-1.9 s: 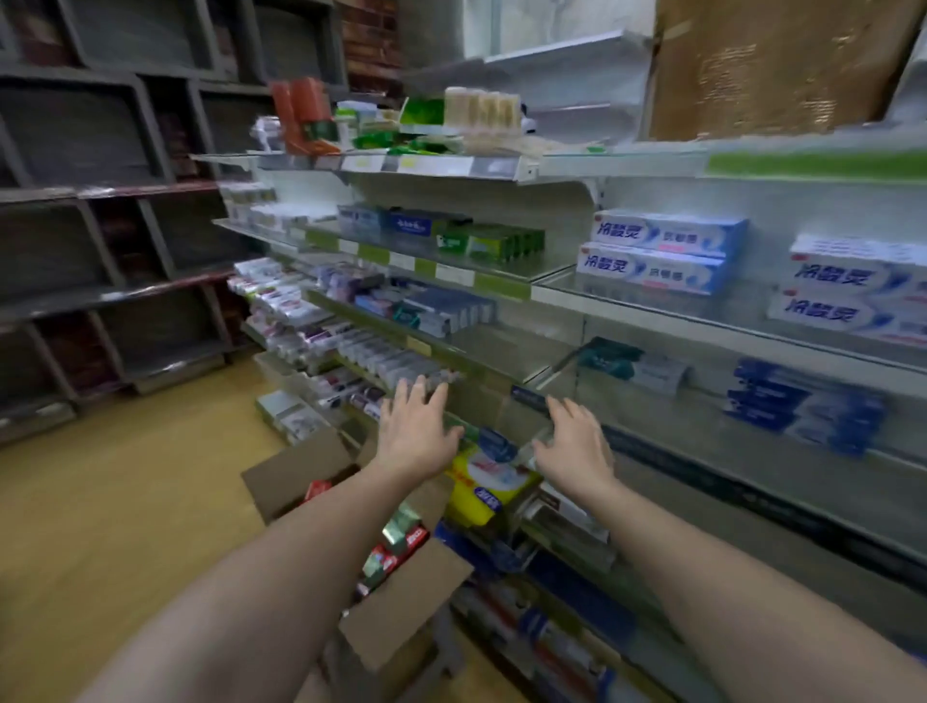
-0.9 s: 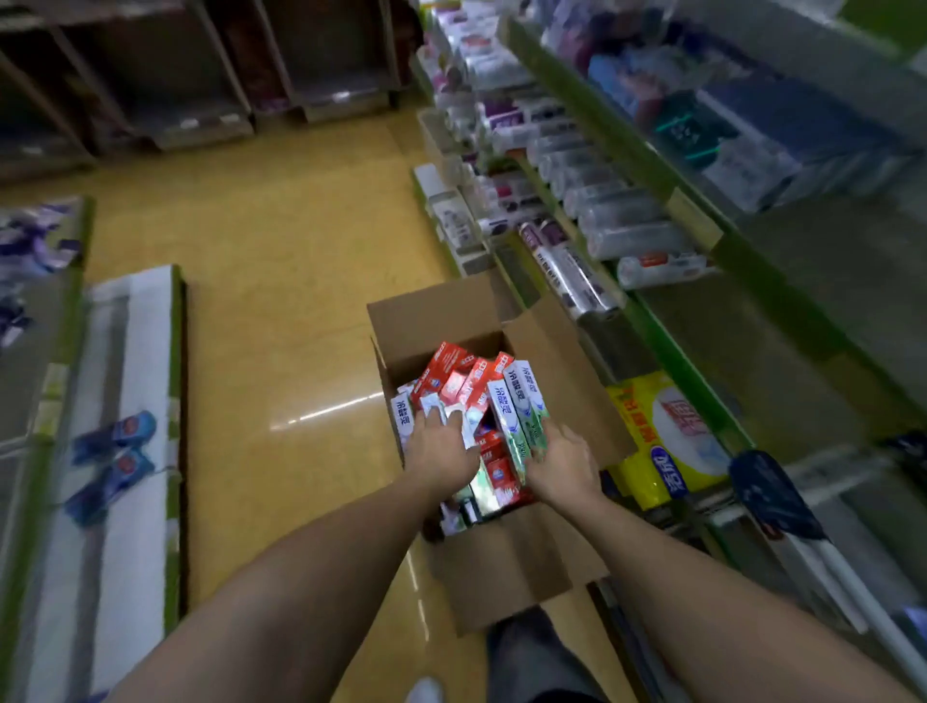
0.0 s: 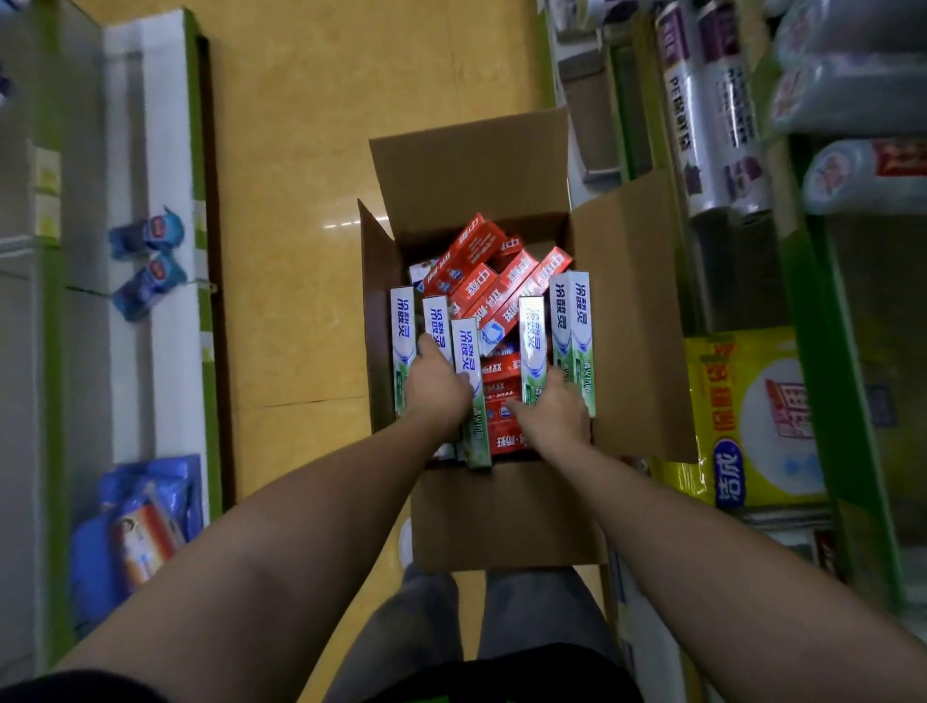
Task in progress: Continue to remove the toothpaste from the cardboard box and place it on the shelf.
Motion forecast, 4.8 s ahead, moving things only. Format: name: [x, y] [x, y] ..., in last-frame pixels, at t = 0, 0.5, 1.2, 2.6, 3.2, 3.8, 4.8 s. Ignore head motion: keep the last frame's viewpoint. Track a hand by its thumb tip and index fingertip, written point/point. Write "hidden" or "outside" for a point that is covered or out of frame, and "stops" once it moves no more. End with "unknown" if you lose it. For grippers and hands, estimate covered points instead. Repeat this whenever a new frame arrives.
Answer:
white and green toothpaste box: [437, 341] [437, 341] [388, 156] hidden hidden hidden hidden
pair of white and green toothpaste boxes: [535, 352] [541, 335] [571, 176] hidden hidden hidden hidden
left hand: [460, 372]/[436, 346] [457, 367]/[434, 349] [353, 248]/[336, 187] unknown
right hand: [509, 398]/[543, 376] [529, 382]/[544, 375] [522, 299]/[564, 257] unknown

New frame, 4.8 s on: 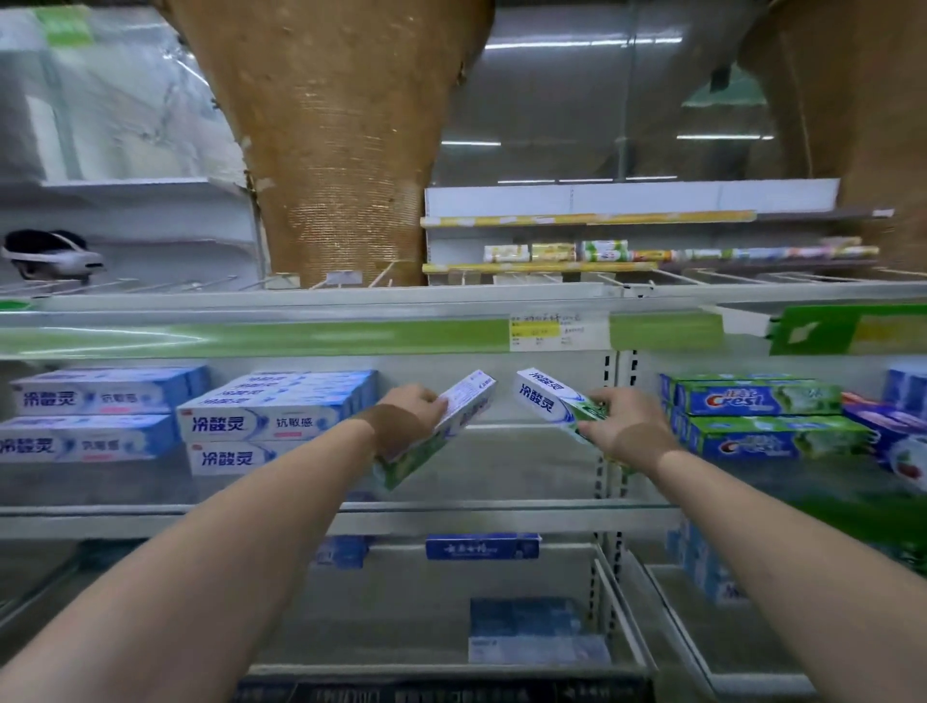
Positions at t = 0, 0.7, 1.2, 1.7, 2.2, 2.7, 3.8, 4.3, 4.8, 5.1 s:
white and green toothpaste box: [439, 426] [455, 411] [476, 405] [492, 443] [497, 443] [506, 440] [494, 421] [492, 420] [496, 428] [496, 428]
pair of white and green toothpaste boxes: [562, 404] [537, 414] [537, 414] [537, 414] [554, 418] [501, 408] [493, 399] [492, 401] stops
left hand: [446, 395]/[436, 417] [460, 361]/[464, 398] [444, 361]/[450, 376] [464, 415]/[448, 425] [463, 397]/[453, 406] [468, 446]/[435, 394] [430, 422]/[434, 412] [460, 420]/[439, 392] [424, 481]/[400, 453] [306, 631]/[273, 564]
right hand: [576, 421]/[578, 399] [540, 389]/[549, 382] [506, 435]/[519, 406] [524, 444]/[539, 411] [619, 437]/[601, 409] [565, 402]/[563, 401] [543, 421]/[551, 409] [507, 445]/[536, 396] [461, 528]/[490, 459] [359, 694]/[381, 558]

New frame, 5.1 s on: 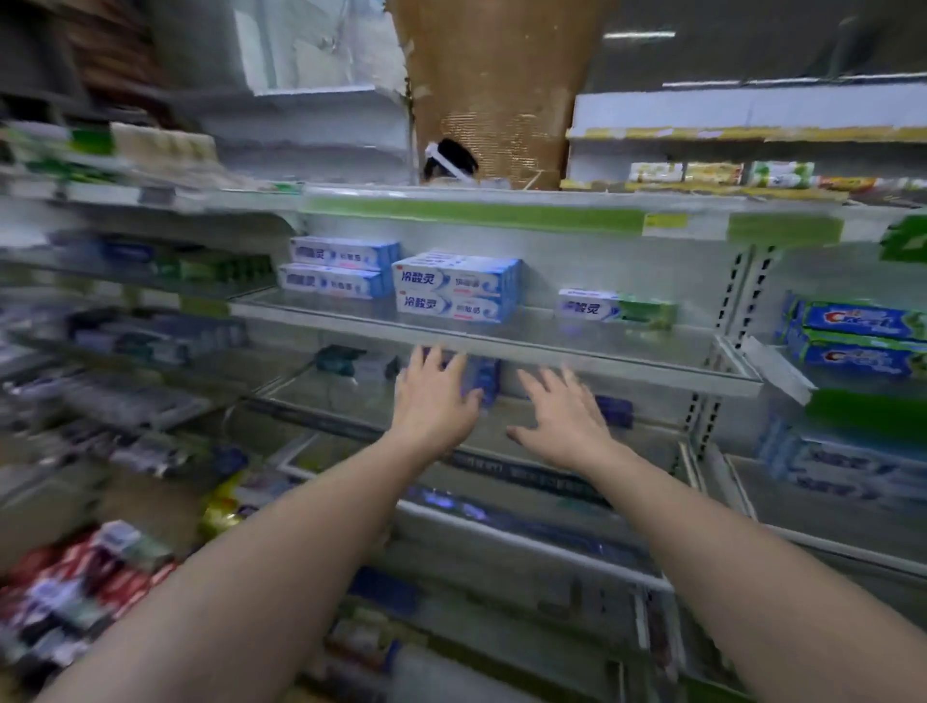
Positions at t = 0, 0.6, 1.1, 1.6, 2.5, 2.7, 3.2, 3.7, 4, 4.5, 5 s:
white and green toothpaste box: hidden hidden [79, 622] [79, 622] [56, 617] [50, 605] [7, 518] outside [34, 352] [300, 336] [524, 345]
pair of white and green toothpaste boxes: hidden hidden [125, 549] [125, 549] [119, 548] [115, 544] [75, 486] [62, 386] [111, 331] [365, 321] [626, 332]
left hand: [478, 389]/[459, 354] [124, 462]/[94, 421] outside [25, 549]/outside [88, 597]/[45, 620] [74, 591]/[51, 608] [21, 517]/[4, 527] outside [60, 358]/[42, 358] [316, 344]/[301, 340] [530, 341]/[513, 340]
right hand: [505, 427]/[523, 366] [152, 492]/[169, 429] [5, 529]/[38, 470] [69, 542]/[87, 516] [124, 567]/[145, 551] [119, 563]/[140, 549] [86, 505]/[102, 497] [77, 415]/[104, 406] [142, 363]/[167, 350] [404, 352]/[413, 337] [641, 365]/[655, 344]

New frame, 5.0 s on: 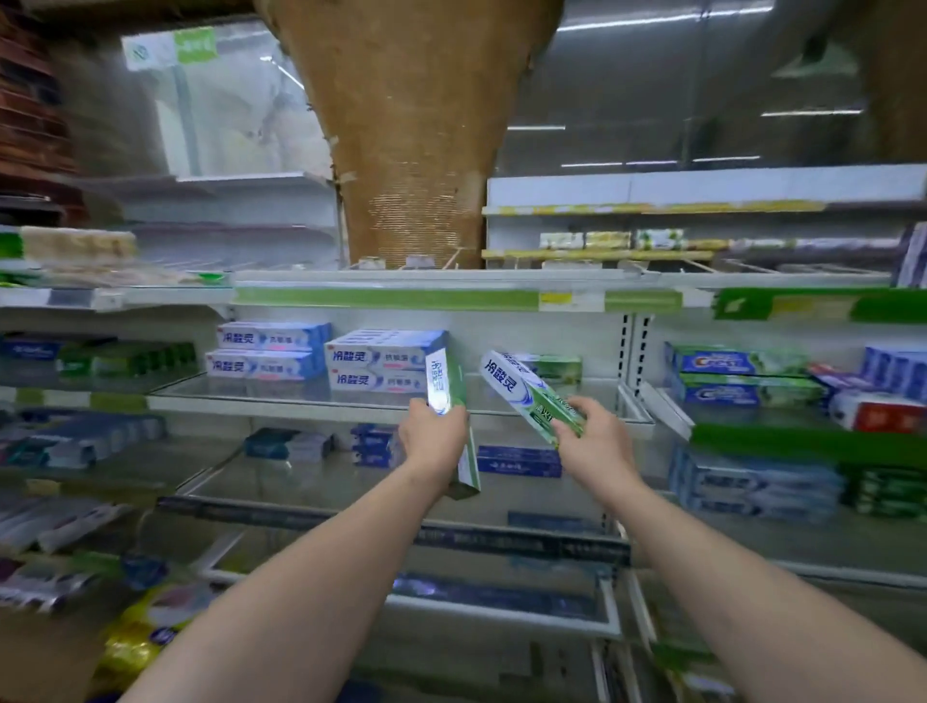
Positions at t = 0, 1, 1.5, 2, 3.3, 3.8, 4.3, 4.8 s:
white and green toothpaste box: [452, 413] [479, 367] [487, 353] [513, 345] [530, 329] stops
pair of white and green toothpaste boxes: [532, 397] [525, 367] [527, 348] [527, 348] [533, 362] [528, 347] stops
left hand: [458, 408]/[443, 409] [481, 351]/[469, 362] [491, 337]/[467, 353] [494, 337]/[460, 332] [509, 377]/[492, 352] [506, 348]/[479, 334] [493, 350]/[488, 355] [492, 349]/[487, 350]
right hand: [554, 421]/[563, 400] [554, 379]/[560, 358] [511, 359]/[519, 351] [555, 355]/[562, 341] [560, 390]/[583, 350] [565, 351]/[579, 339] [573, 351]/[576, 352] [577, 361]/[573, 357]

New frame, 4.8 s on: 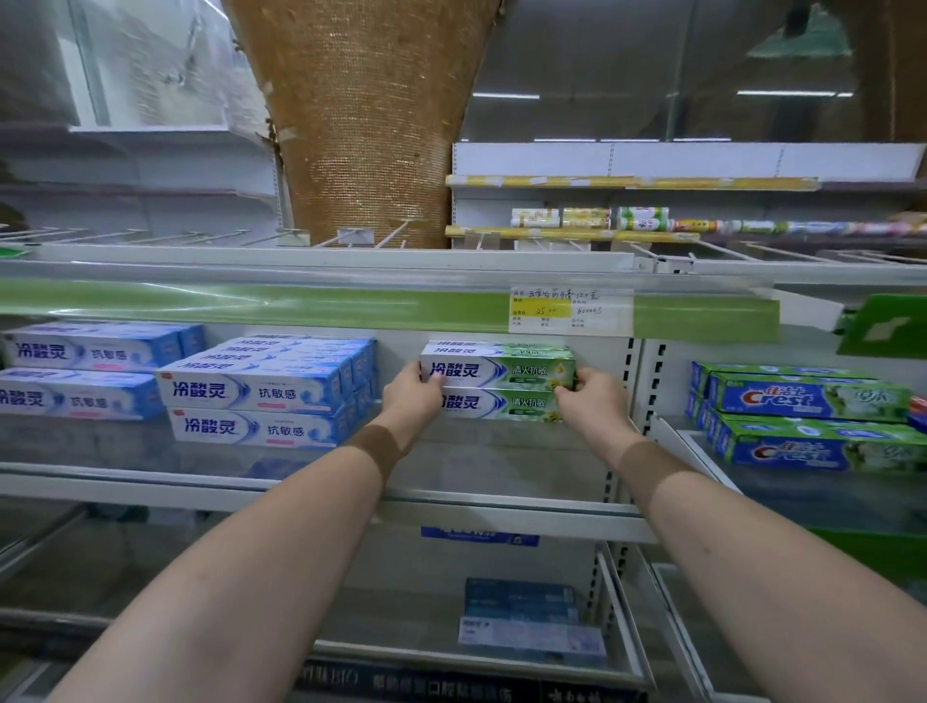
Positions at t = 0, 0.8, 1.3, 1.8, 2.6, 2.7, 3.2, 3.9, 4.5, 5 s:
left hand: [438, 371]/[431, 371] [440, 400]/[404, 349] [144, 541]/[79, 467] outside outside outside outside outside outside outside
right hand: [564, 392]/[558, 384] [486, 416]/[502, 344] [175, 564]/[190, 434] outside outside outside outside outside outside outside

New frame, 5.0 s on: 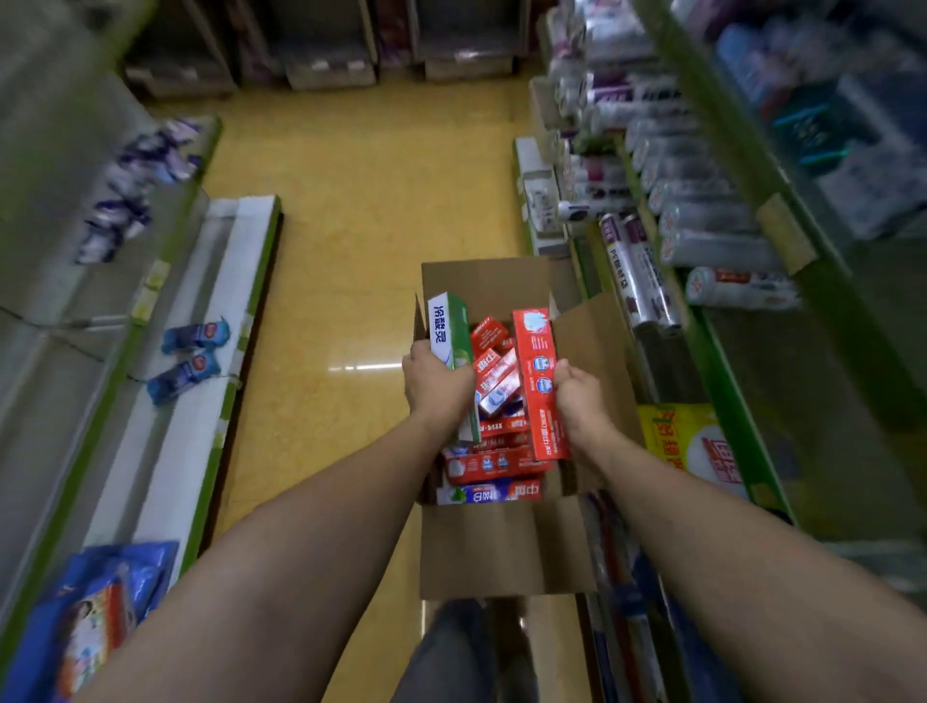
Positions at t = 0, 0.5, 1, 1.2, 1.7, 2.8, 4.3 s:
white and green toothpaste box: [453, 359] [481, 282] [718, 238] hidden hidden hidden hidden
red toothpaste box: [539, 384] [598, 320] [907, 389] outside hidden hidden hidden
left hand: [466, 357]/[445, 348] [493, 280]/[456, 253] [757, 244]/[685, 154] outside unknown
right hand: [556, 359]/[536, 379] [582, 279]/[570, 301] outside/[847, 334] outside unknown

